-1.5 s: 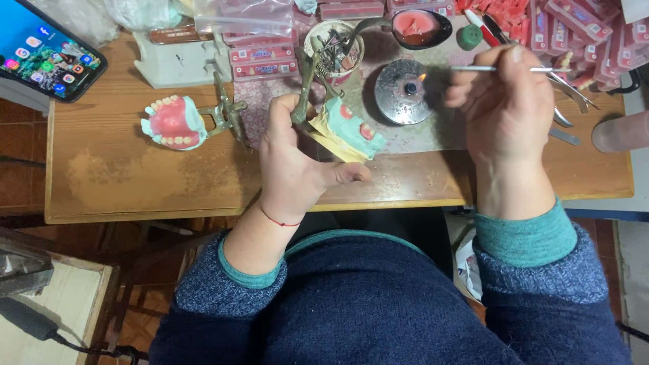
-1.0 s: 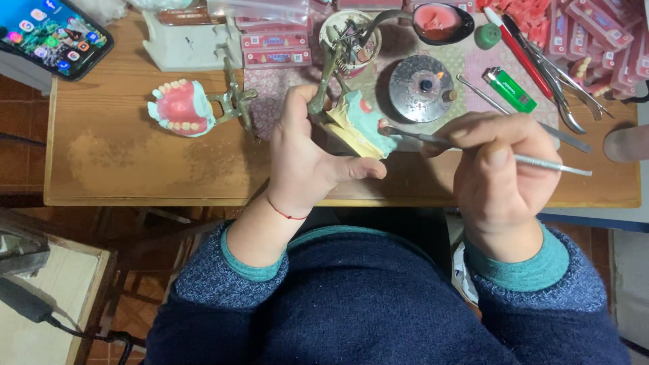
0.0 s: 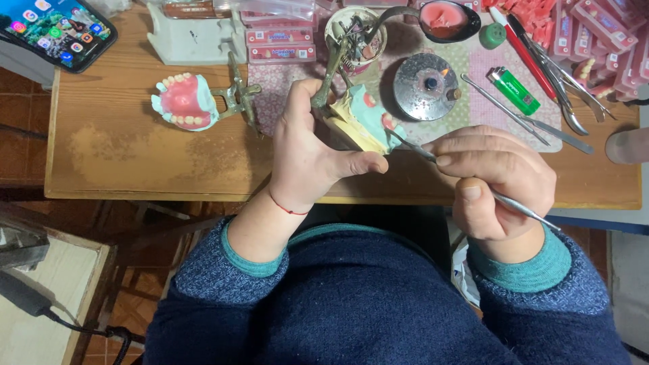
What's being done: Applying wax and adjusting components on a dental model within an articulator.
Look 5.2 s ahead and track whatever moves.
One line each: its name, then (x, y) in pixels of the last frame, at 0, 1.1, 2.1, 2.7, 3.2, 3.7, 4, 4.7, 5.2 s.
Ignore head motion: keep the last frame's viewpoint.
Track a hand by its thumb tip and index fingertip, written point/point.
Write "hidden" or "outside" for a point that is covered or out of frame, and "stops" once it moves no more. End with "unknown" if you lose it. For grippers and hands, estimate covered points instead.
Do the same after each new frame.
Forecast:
lower dental model on brass articulator: (361, 119) (362, 121) (362, 121) (365, 125) (365, 126) (366, 128) (367, 127) (372, 128) (374, 128)
metal wax spatula: (475, 180) (506, 150) (560, 90) (511, 92) (510, 94) (511, 94) (513, 95) (484, 146) (487, 165)
left hand: (384, 167)/(333, 93) (377, 169)/(339, 93) (379, 172)/(339, 91) (380, 173)/(336, 99) (379, 174)/(335, 102) (380, 175)/(334, 103) (383, 174)/(335, 103) (386, 178)/(344, 103) (389, 178)/(341, 103)
right hand: (463, 178)/(452, 161) (498, 148)/(484, 141) (602, 84)/(546, 101) (527, 80)/(496, 88) (528, 82)/(495, 90) (526, 88)/(495, 91) (528, 88)/(493, 90) (496, 146)/(470, 147) (493, 172)/(463, 160)

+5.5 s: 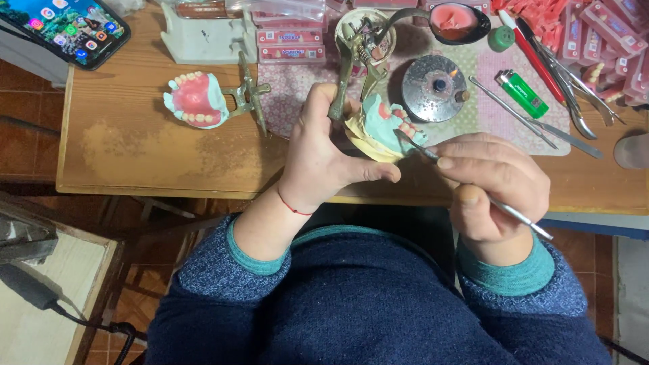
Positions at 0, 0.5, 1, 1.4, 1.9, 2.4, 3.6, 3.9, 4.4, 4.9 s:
lower dental model on brass articulator: (380, 126) (381, 126) (374, 127) (372, 121) (356, 103) (313, 79) (341, 100) (340, 103) (328, 108) (332, 106)
metal wax spatula: (479, 189) (497, 179) (494, 151) (552, 59) (558, 67) hidden hidden hidden hidden hidden
left hand: (397, 177)/(345, 107) (398, 178)/(348, 107) (389, 173)/(352, 100) (382, 170)/(346, 94) (370, 155)/(314, 43) (347, 138)/(257, 45) (360, 157)/(291, 53) (359, 163)/(290, 57) (348, 168)/(276, 55) (352, 167)/(283, 60)
right hand: (462, 189)/(449, 165) (503, 183)/(472, 162) (508, 151)/(479, 150) (551, 44)/(537, 40) (527, 113)/(553, 44) (493, 117)/(494, 104) (428, 122)/(430, 99) (427, 124)/(436, 108) (430, 127)/(456, 122) (407, 118)/(414, 96)

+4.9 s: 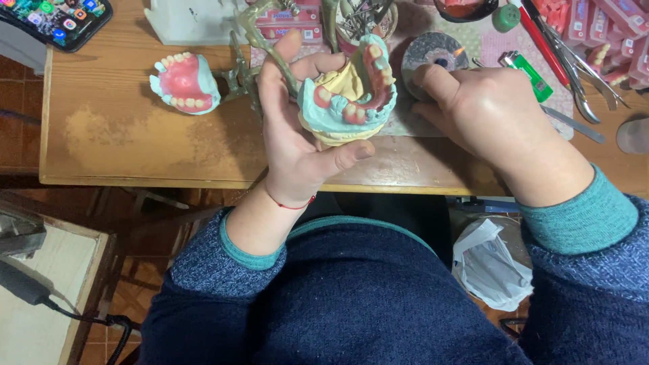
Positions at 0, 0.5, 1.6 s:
right hand: (418, 106)/(425, 83) (425, 115)/(452, 99) (441, 113)/(456, 86)

